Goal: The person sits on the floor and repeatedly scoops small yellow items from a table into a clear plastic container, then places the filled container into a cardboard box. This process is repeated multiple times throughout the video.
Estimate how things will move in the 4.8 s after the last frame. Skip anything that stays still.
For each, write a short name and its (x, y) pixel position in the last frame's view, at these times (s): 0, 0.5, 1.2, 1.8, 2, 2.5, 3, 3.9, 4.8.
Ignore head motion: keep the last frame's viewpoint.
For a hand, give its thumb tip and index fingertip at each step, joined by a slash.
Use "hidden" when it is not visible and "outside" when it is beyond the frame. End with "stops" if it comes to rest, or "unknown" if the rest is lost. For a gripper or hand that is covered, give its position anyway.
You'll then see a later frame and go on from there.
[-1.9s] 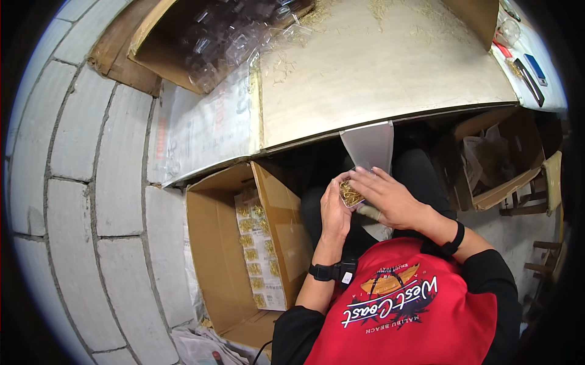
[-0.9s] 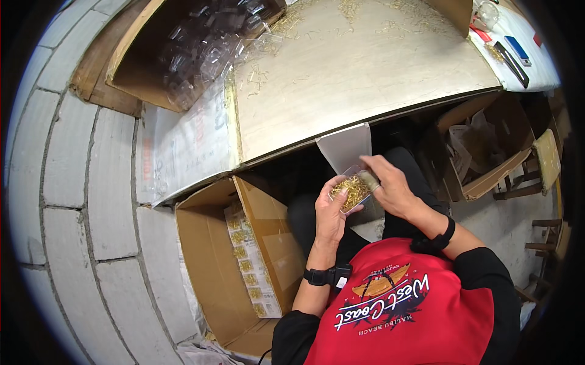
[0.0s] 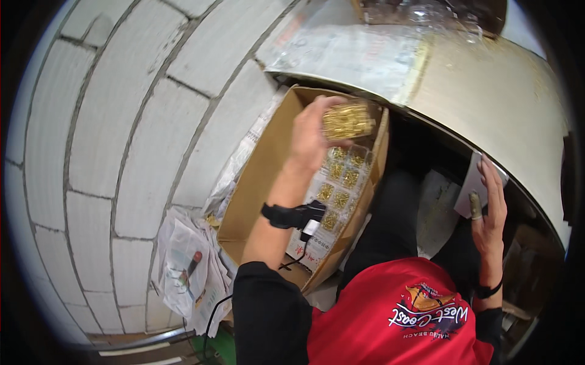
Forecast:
clear plastic container: (347, 121) (319, 240) hidden hidden hidden hidden hidden hidden hidden
clear plastic container: hidden hidden hidden (457, 33) (453, 37) (464, 81) (428, 183) (446, 223) (445, 221)
loose gold paper clips: (537, 88) (537, 88) (537, 88) (515, 64) (502, 62) (515, 109) (512, 113) (517, 130) (510, 125)
left hand: (322, 100)/(343, 102) (311, 234)/(312, 233) (303, 204)/(301, 205) (459, 39)/(456, 33) (466, 48)/(463, 40) (460, 75)/(458, 67) (422, 174)/(428, 170) (445, 194)/(452, 208) (445, 199)/(452, 209)
right hand: (475, 191)/(484, 162) (477, 198)/(475, 175) (473, 203)/(478, 176) (523, 70)/(529, 73) (485, 59)/(487, 55) (503, 137)/(510, 118) (503, 127)/(507, 111) (505, 151)/(508, 142) (495, 173)/(505, 159)

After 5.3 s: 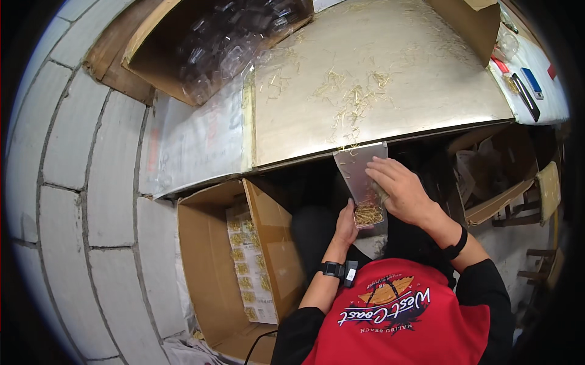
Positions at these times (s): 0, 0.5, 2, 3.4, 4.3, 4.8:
clear plastic container: (368, 214) (366, 217) (344, 219) (357, 215) (355, 221) (369, 215)
left hand: (349, 199)/(365, 198) (349, 200)/(363, 201) (341, 208)/(346, 197) (338, 203)/(353, 200) (341, 208)/(353, 210) (352, 198)/(366, 198)
right hand: (379, 184)/(369, 167) (360, 183)/(351, 160) (363, 235)/(352, 219) (373, 206)/(367, 188) (369, 132)/(361, 118) (387, 186)/(378, 172)

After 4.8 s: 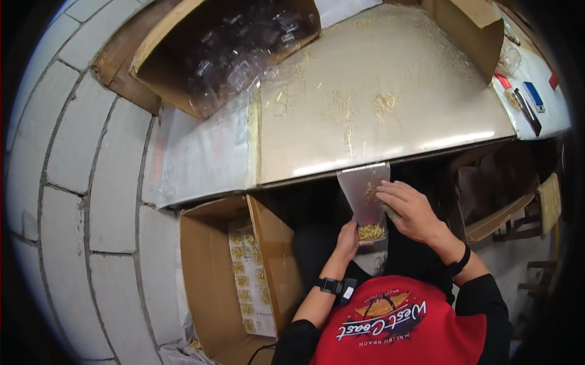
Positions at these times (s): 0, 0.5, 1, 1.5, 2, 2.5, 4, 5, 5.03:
clear plastic container: (370, 233) (361, 246) (353, 241) (359, 235) (354, 235) (358, 220) (350, 228) (242, 230) (224, 236)
left hand: (353, 215)/(367, 216) (354, 232)/(362, 233) (334, 222)/(355, 223) (337, 223)/(356, 217) (333, 225)/(355, 214) (335, 221)/(349, 206) (335, 214)/(346, 211) (211, 226)/(228, 217) (196, 229)/(213, 220)
right hand: (389, 206)/(380, 193) (393, 231)/(385, 220) (364, 233)/(357, 216) (368, 222)/(364, 220) (357, 226)/(356, 218) (354, 247)/(356, 235) (372, 230)/(366, 215) (376, 203)/(368, 190) (378, 203)/(371, 190)

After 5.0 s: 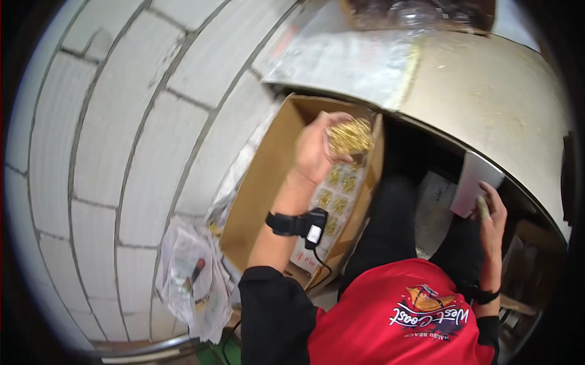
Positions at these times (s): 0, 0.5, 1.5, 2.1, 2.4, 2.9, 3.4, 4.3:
clear plastic container: (350, 137) (293, 230) hidden hidden hidden hidden hidden (320, 220)
clear plastic container: hidden hidden hidden (407, 29) (418, 46) (412, 215) (443, 220) (437, 226)
loose gold paper clips: (509, 119) (509, 119) (509, 119) (495, 98) (496, 104) (498, 114) (484, 160) hidden
left hand: (326, 113)/(347, 116) (292, 231)/(294, 231) (316, 146)/(318, 143) (412, 42)/(408, 36) (415, 44)/(412, 42) (410, 209)/(418, 201) (438, 201)/(448, 203) (441, 207)/(446, 215)
right hand: (480, 198)/(479, 184) (454, 215)/(452, 202) (541, 155)/(549, 152) (490, 126)/(495, 106) (487, 121)/(491, 105) (488, 118)/(492, 104) (469, 156)/(475, 139) (478, 86)/(485, 73)

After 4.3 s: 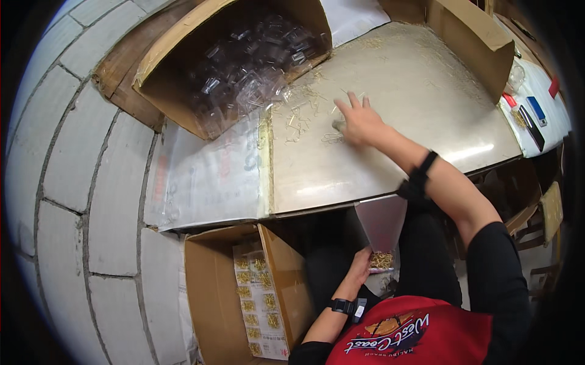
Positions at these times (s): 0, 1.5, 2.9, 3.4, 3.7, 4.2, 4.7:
clear plastic container: (380, 261) (370, 271) (376, 261) (382, 255) (383, 251) (369, 268) (244, 283)
left hand: (373, 244)/(383, 245) (364, 260)/(372, 260) (363, 248)/(373, 246) (370, 240)/(381, 237) (371, 239)/(381, 236) (361, 255)/(369, 254) (213, 278)/(233, 271)
right hand: (339, 122)/(341, 102) (395, 267)/(386, 256) (336, 155)/(323, 148) (376, 183)/(361, 174) (416, 233)/(399, 224) (412, 252)/(401, 245) (412, 243)/(399, 239)

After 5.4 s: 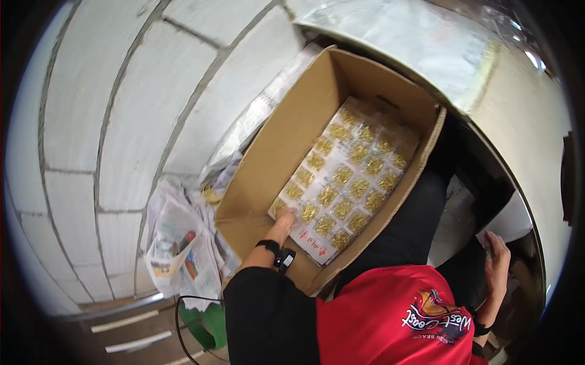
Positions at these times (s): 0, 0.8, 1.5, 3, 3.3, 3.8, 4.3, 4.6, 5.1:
clear plastic container: hidden hidden (475, 17) (447, 220) (458, 233) (459, 237) (454, 246) stops
left hand: (295, 212)/(296, 208) (433, 52)/(430, 53) (488, 41)/(485, 37) (446, 215)/(448, 211) (461, 219)/(464, 220) (466, 213)/(470, 222) (458, 222)/(461, 234) (452, 220)/(454, 229) (464, 229)/(466, 240)

